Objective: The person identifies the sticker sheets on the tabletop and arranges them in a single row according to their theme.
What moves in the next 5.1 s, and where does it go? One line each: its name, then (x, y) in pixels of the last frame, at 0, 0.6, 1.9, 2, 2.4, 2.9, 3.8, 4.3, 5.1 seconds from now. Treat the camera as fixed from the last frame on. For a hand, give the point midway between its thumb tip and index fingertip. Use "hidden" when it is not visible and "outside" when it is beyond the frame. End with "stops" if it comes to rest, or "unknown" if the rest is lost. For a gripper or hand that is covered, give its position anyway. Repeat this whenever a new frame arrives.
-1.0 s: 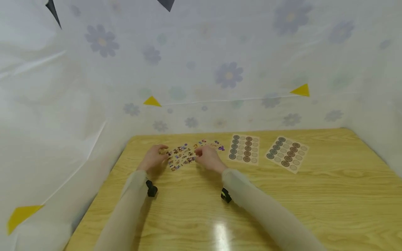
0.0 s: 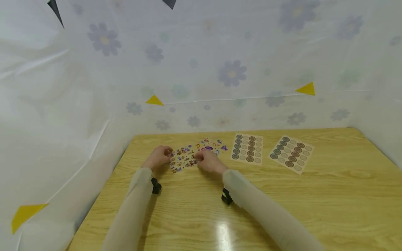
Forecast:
clear sheet of small brown and purple cartoon stickers: (183, 159) (182, 159) (182, 159) (182, 159) (185, 160) (189, 161) (193, 174) (192, 182) (194, 184)
left hand: (174, 155) (170, 153) (170, 152) (171, 152) (175, 151) (181, 152) (185, 160) (184, 169) (187, 175)
right hand: (199, 161) (198, 162) (193, 158) (194, 159) (196, 160) (201, 164) (207, 178) (208, 187) (208, 192)

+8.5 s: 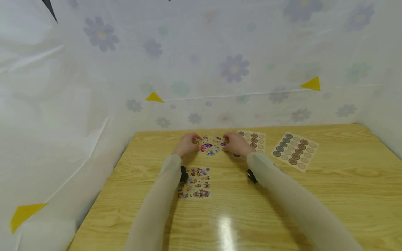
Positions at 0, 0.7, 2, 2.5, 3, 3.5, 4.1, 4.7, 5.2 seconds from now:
clear sheet of colorful pony stickers: (210, 146) (211, 146) (212, 146) (215, 147) (216, 150) (222, 152) (226, 165) (230, 178) (230, 180)
left hand: (202, 143) (200, 145) (201, 141) (202, 142) (203, 142) (207, 143) (214, 152) (218, 164) (220, 166)
right hand: (224, 143) (224, 144) (226, 143) (231, 149) (232, 152) (237, 157) (243, 167) (245, 181) (245, 185)

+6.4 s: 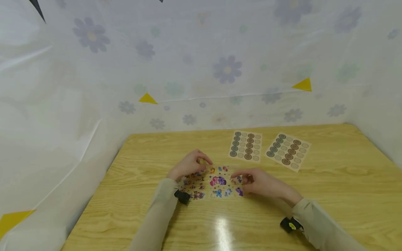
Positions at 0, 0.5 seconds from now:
left hand: (212, 166) (221, 156)
right hand: (239, 184) (254, 161)

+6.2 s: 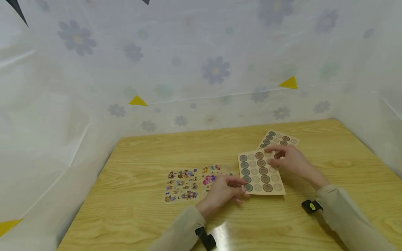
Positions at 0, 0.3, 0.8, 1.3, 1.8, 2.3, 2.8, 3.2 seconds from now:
right hand: (268, 156) (266, 162) (263, 163) (264, 163) (263, 164) (263, 164) (263, 163) (265, 158)

